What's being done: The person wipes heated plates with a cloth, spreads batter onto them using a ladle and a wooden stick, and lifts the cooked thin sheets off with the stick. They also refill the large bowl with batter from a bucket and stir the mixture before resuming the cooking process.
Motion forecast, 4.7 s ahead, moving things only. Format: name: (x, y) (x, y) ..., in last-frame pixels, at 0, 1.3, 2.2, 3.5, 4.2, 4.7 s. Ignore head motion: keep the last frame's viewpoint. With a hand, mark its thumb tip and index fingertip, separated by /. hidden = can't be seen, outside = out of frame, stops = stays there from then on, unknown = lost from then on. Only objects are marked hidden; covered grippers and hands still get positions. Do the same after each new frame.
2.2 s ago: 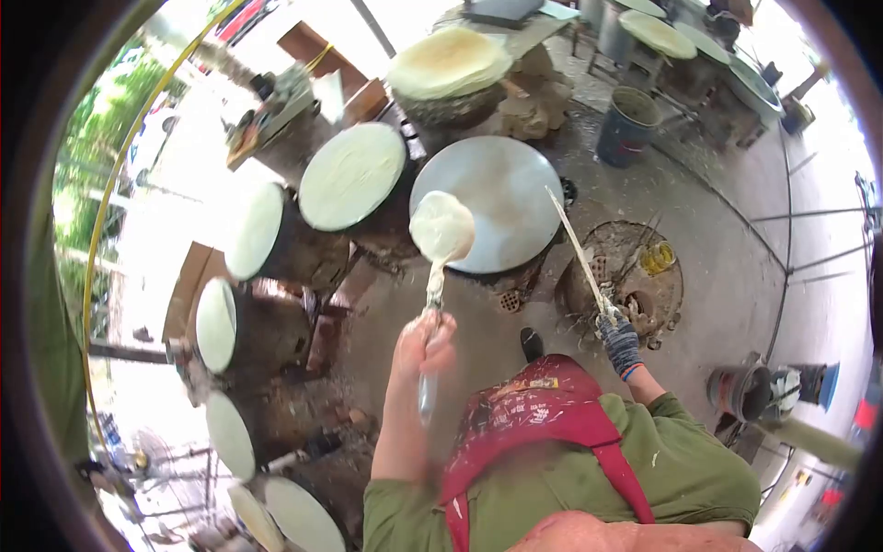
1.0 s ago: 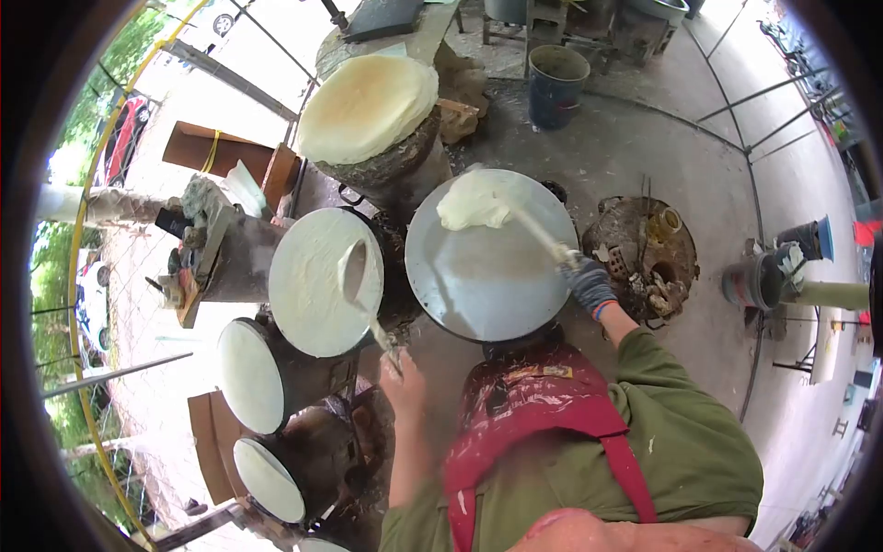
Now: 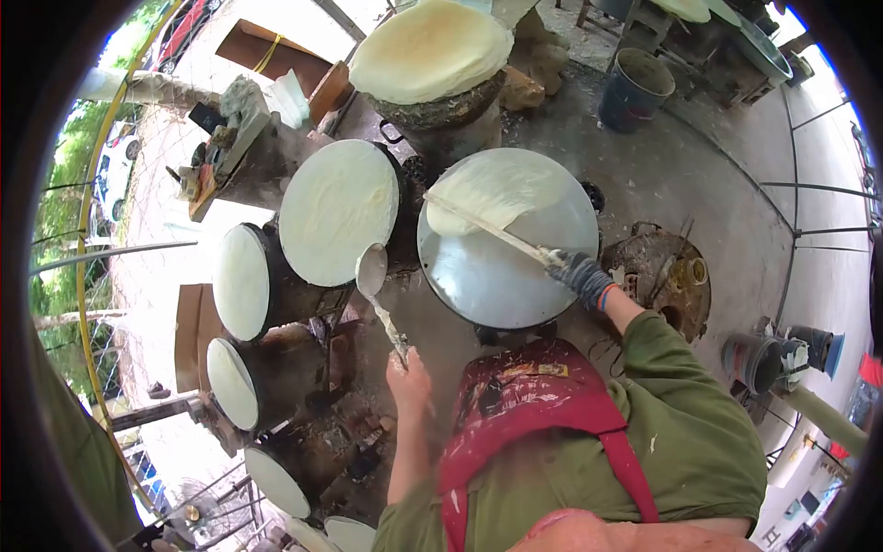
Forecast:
metal ladle: (382, 306) (457, 335) (347, 393) (453, 391) (524, 244) (518, 312)
long flat wooden stick: (494, 230) (539, 289) (488, 321) (517, 229) (605, 276) (539, 308)
left hand: (415, 351)/(416, 355) (442, 387)/(437, 380) (374, 425)/(375, 424) (478, 423)/(481, 423) (529, 261)/(525, 268) (527, 316)/(527, 320)
right hand: (550, 263)/(553, 256) (583, 313)/(574, 303) (501, 342)/(507, 337) (579, 273)/(583, 257) (607, 323)/(605, 320) (560, 341)/(555, 343)

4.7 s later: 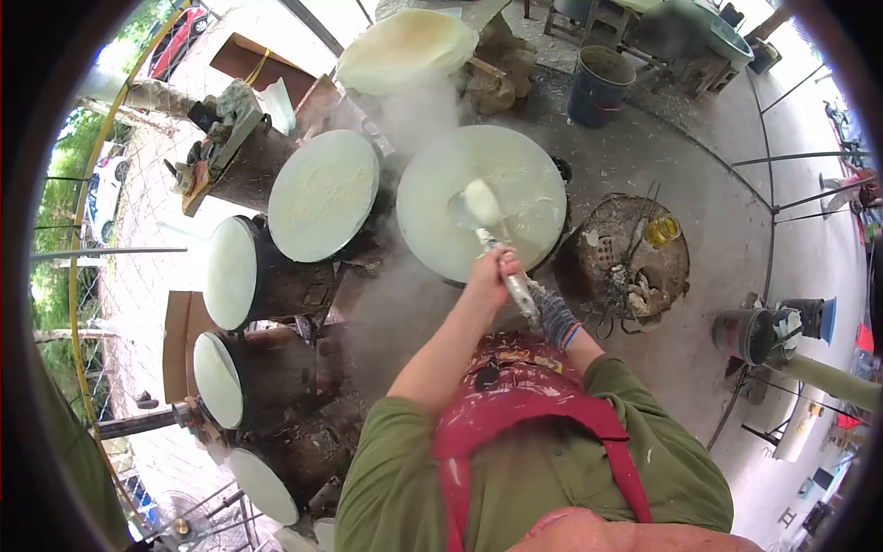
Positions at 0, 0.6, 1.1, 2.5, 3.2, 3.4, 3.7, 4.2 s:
metal ladle: (490, 246) (320, 389) (270, 528) outside outside outside stops
long flat wooden stick: (513, 255) (505, 271) (240, 394) (161, 405) (226, 452) (225, 451) (203, 444) (154, 376)
thin round pale sheet: (218, 379) (218, 379) (218, 379) (206, 407) (210, 396) (212, 395) (214, 396) (189, 363)
left hand: (499, 249)/(500, 253) (326, 410)/(339, 409) (282, 536)/(281, 530) outside outside outside outside outside
right hand: (538, 285)/(534, 290) (533, 309)/(535, 299) (274, 404)/(276, 395) (177, 397)/(172, 392) (235, 434)/(220, 427) (226, 428)/(219, 423) (200, 410)/(197, 410) (166, 360)/(162, 360)

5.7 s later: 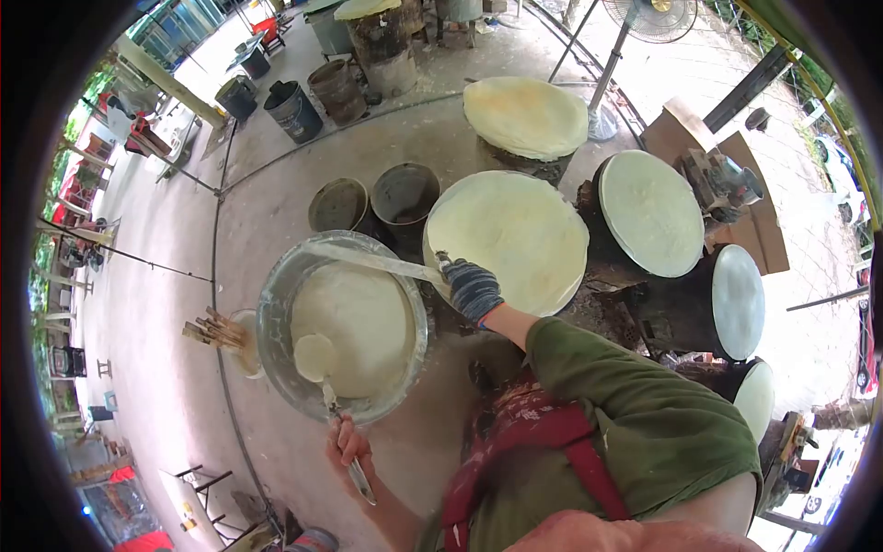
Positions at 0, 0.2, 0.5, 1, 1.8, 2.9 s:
metal ladle: (330, 400) (333, 387) (335, 363) (335, 356) (344, 347) (350, 326)
long flat wooden stick: (379, 262) (386, 219) (441, 159) (431, 175) (442, 3) hidden
thin round pale sheet: (510, 246) (509, 240) (494, 235) (486, 238) (525, 68) (460, 145)
left hand: (329, 423)/(342, 416) (331, 415)/(342, 406) (338, 400)/(348, 385) (334, 383)/(344, 368) (341, 374)/(355, 361) (347, 378)/(360, 376)
right hand: (452, 280)/(450, 267) (444, 258)/(453, 236) (502, 167)/(499, 158) (499, 175)/(495, 167) (535, 18)/(528, 4) (345, 330)/(324, 299)

